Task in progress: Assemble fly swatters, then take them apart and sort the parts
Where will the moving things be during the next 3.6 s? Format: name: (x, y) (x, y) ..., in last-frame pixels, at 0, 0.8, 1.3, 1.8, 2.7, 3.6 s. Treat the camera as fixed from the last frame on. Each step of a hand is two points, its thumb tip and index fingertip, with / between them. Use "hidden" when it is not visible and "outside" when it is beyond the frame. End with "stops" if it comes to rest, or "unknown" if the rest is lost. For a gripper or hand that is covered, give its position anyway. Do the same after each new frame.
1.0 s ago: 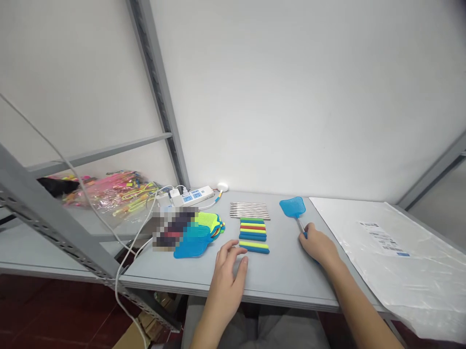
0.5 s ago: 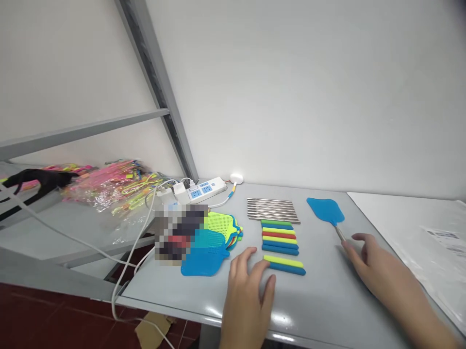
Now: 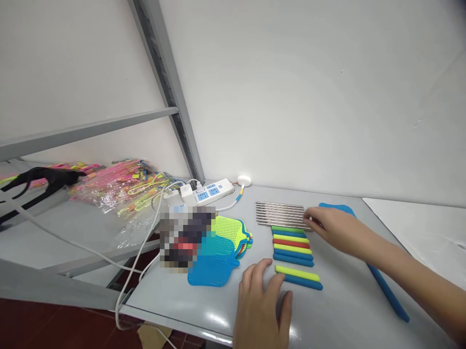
silver metal rod: hidden (289, 184) (406, 236) hidden hidden hidden
blue handle grip: (300, 281) (300, 281) (311, 309) outside hidden hidden
left hand: (281, 293)/(287, 279) (282, 294)/(286, 280) (295, 311)/(293, 290) outside unknown
right hand: (306, 219)/(309, 226) (295, 193)/(296, 192) unknown

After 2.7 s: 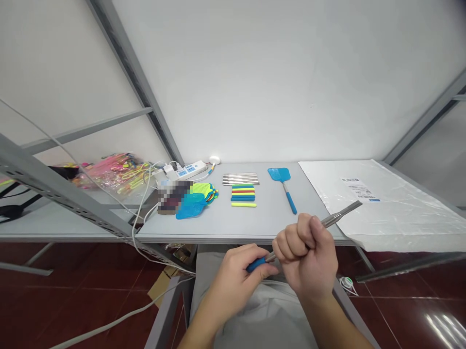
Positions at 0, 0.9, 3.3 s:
silver metal rod: (315, 230) (302, 246) (244, 232)
blue handle grip: (254, 265) (252, 271) (207, 229)
left hand: (276, 267)/(275, 267) (270, 268)/(270, 282) (191, 204)/(197, 219)
right hand: (312, 216)/(310, 247) (297, 233)/(295, 264) (255, 216)/(241, 228)

